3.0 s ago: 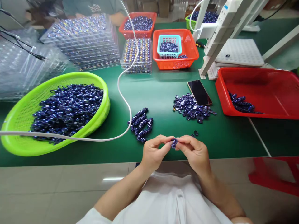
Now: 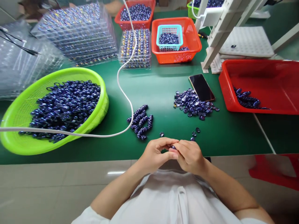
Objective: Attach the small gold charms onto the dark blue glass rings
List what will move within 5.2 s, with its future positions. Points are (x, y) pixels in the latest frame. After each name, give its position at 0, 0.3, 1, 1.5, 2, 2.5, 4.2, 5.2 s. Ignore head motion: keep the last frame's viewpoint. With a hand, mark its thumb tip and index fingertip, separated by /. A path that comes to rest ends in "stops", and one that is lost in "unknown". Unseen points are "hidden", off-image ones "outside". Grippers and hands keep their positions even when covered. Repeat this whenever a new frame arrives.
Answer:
clear plastic charm tray: (135, 44) (135, 44) (135, 44) (135, 44) (135, 46) (134, 46) (135, 33) (183, 99)
left hand: (180, 156)/(179, 143) (173, 156)/(170, 133) (62, 100)/(54, 90) (117, 59)/(115, 55) (123, 53)/(119, 51) (120, 46)/(117, 45) (113, 20)/(114, 23) (173, 119)/(166, 106)
right hand: (174, 150)/(170, 149) (169, 147)/(163, 139) (169, 147)/(162, 141) (166, 92)/(157, 90) unknown

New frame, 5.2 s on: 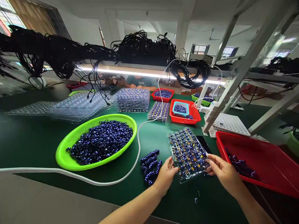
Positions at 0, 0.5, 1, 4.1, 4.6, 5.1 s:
clear plastic charm tray: (188, 153) (186, 146) (186, 147) hidden hidden hidden
left hand: (180, 169)/(174, 156) (178, 160)/(173, 151) (175, 160)/(169, 152) (183, 150)/(184, 151) (163, 175)/(159, 151) (158, 173)/(151, 153)
right hand: (208, 160)/(206, 155) (207, 154)/(204, 149) (205, 158)/(202, 148) (240, 205)/(236, 194) (207, 197)/(202, 190) (182, 192)/(178, 187)

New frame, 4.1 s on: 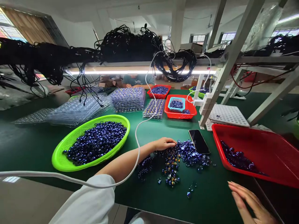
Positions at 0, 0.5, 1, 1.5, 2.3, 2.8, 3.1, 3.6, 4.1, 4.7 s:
small gold and blue charm: hidden hidden hidden hidden hidden (177, 181) (176, 180) (168, 183) (168, 191) (170, 196)
left hand: (176, 146)/(178, 146) (154, 172)/(152, 148) (151, 170)/(144, 150) (157, 184)/(162, 178) (166, 186)/(171, 177) (171, 183)/(175, 178) (173, 185)/(175, 175) (169, 190)/(171, 190) (168, 193)/(173, 192) (158, 179)/(162, 176)
right hand: (232, 197)/(228, 187) (197, 191)/(193, 184) (173, 187)/(168, 182) (196, 187)/(193, 179) (179, 183)/(175, 181) (181, 181)/(179, 179) (181, 179)/(179, 180) (171, 195)/(166, 185) (174, 195)/(168, 187) (176, 199)/(173, 199)

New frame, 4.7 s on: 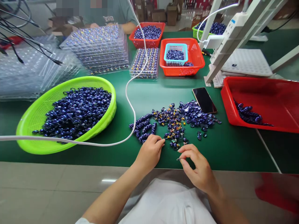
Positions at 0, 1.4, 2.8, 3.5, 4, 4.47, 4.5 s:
small gold and blue charm: (179, 158) (178, 154) (176, 151) (173, 152) (177, 153) stops
left hand: (162, 143)/(166, 140) (179, 150)/(178, 145) (176, 151)/(177, 146) (175, 149)/(174, 147) (180, 150)/(180, 147) stops
right hand: (185, 160)/(183, 161) (183, 156)/(181, 156) (176, 147)/(179, 149) (182, 155)/(180, 154) (181, 153)/(179, 154) (181, 150)/(182, 151) (181, 150)/(181, 151)

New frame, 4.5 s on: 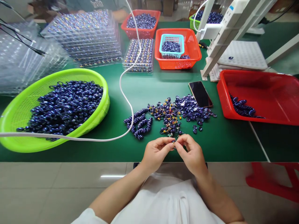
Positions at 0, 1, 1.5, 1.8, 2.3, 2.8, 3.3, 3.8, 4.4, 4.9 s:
small gold and blue charm: (174, 147) (177, 150) (176, 149) (176, 150) (176, 149) (179, 151) (177, 146) (172, 143) (173, 147) (177, 147)
dark blue glass ring: (174, 142) (176, 145) (176, 145) (176, 146) (176, 145) (180, 148) (178, 143) (173, 141) (174, 143) (176, 144)
left hand: (176, 145)/(175, 141) (177, 146)/(176, 143) (176, 147)/(177, 143) (175, 148)/(177, 145) (174, 146)/(176, 144) (176, 149)/(179, 149) (176, 143)/(177, 142) (173, 140)/(173, 137) (172, 144)/(174, 141) (173, 147)/(179, 141)
right hand: (176, 143)/(177, 145) (181, 149)/(179, 147) (181, 148)/(178, 145) (181, 148)/(177, 146) (180, 146)/(177, 146) (182, 148)/(180, 151) (195, 127)/(195, 127) (179, 147)/(177, 142) stops

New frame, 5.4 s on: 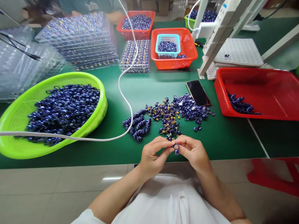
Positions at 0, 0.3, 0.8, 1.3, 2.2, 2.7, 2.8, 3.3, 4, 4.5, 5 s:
small gold and blue charm: (177, 151) (177, 149) (175, 148) (176, 148) (151, 147) hidden hidden hidden hidden hidden hidden
dark blue glass ring: (176, 147) (176, 146) (176, 144) (176, 148) (151, 147) hidden hidden hidden hidden hidden hidden
small dark blue cap: (176, 146) (177, 145) (176, 143) (176, 148) (151, 147) hidden hidden hidden hidden hidden hidden
small gold and blue charm: hidden hidden hidden hidden hidden hidden hidden (180, 136) (172, 153) (173, 158) (176, 153)
left hand: (173, 149)/(178, 146) (173, 148)/(178, 143) (174, 144)/(176, 144) (179, 157)/(177, 138) (155, 153)/(155, 140) (84, 118)/(76, 106) (119, 129)/(117, 120) (175, 145)/(176, 136) (177, 158)/(176, 156) (175, 160)/(175, 161) (147, 132)/(147, 128)
right hand: (175, 146)/(173, 145) (177, 146)/(174, 145) (178, 146)/(176, 141) (176, 150)/(173, 148) (164, 157)/(155, 143) (190, 135)/(187, 131) (186, 136)/(183, 133) (183, 138)/(182, 139) (175, 162)/(171, 154) (176, 160)/(172, 159) (181, 152)/(181, 156)

